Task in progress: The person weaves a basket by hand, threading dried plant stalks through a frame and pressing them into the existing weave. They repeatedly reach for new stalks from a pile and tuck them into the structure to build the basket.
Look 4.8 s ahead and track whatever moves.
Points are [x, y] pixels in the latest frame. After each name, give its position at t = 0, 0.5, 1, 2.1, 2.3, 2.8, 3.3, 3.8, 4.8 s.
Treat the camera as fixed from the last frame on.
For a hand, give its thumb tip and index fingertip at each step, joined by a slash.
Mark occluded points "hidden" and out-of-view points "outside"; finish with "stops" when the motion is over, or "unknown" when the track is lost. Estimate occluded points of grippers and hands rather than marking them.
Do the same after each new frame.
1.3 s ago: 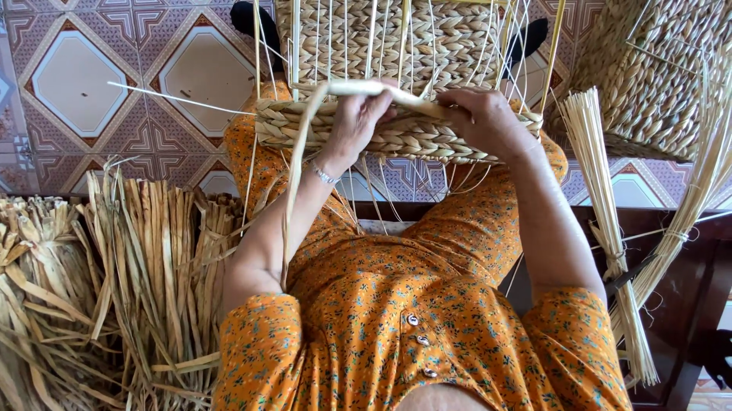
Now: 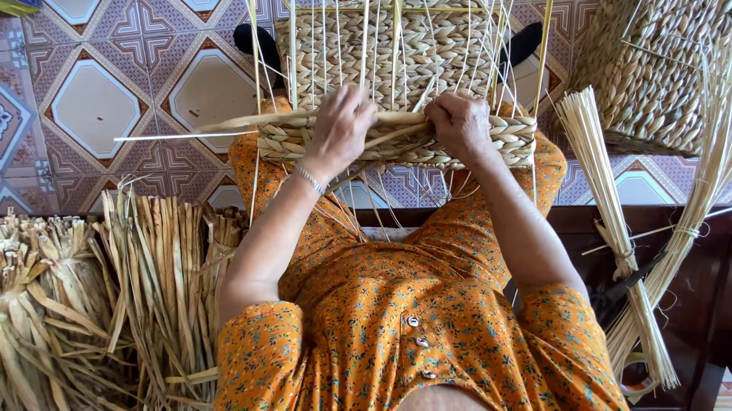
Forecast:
thick dried plant stalk: [307, 118] [299, 134] [289, 127] [285, 147] [285, 149] [286, 145] [341, 175] [348, 167] [291, 185]
thin dried plant stalk: hidden hidden [305, 80] [322, 94] [283, 129] hidden [240, 95] [250, 101] [282, 128]
left hand: [376, 111]/[370, 109] [357, 154]/[353, 157] [388, 102]/[413, 88] [377, 111]/[382, 95] [331, 103]/[355, 106] [371, 136]/[379, 119] [270, 61]/[296, 27] [367, 108]/[369, 103] [364, 169]/[362, 150]
right hand: [428, 106]/[434, 109] [428, 103]/[421, 101] [423, 118]/[426, 110] [414, 105]/[425, 100] [420, 101]/[428, 99] [417, 105]/[424, 104] [418, 113]/[413, 110] [413, 104]/[416, 98] [436, 101]/[443, 68]

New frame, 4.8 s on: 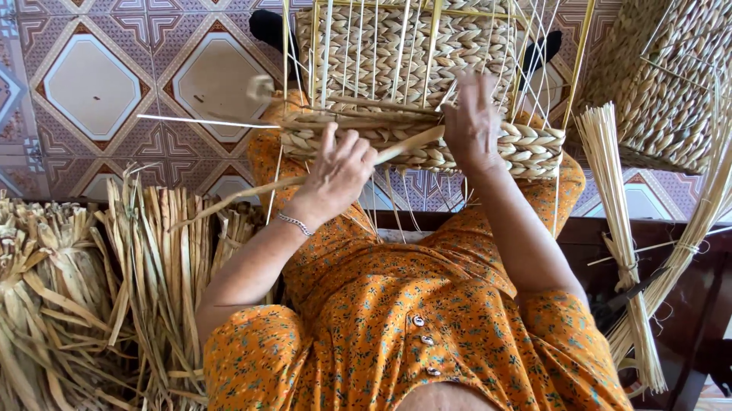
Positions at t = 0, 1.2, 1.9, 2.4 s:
thick dried plant stalk: [300, 180] [421, 52] [406, 45] [397, 81]
left hand: [374, 167]/[374, 148] [425, 74]/[410, 57] [401, 90]/[397, 88] [378, 120]/[378, 128]
right hand: [448, 102]/[458, 69] [430, 115]/[424, 112] [423, 110]/[426, 91] [425, 90]/[431, 98]

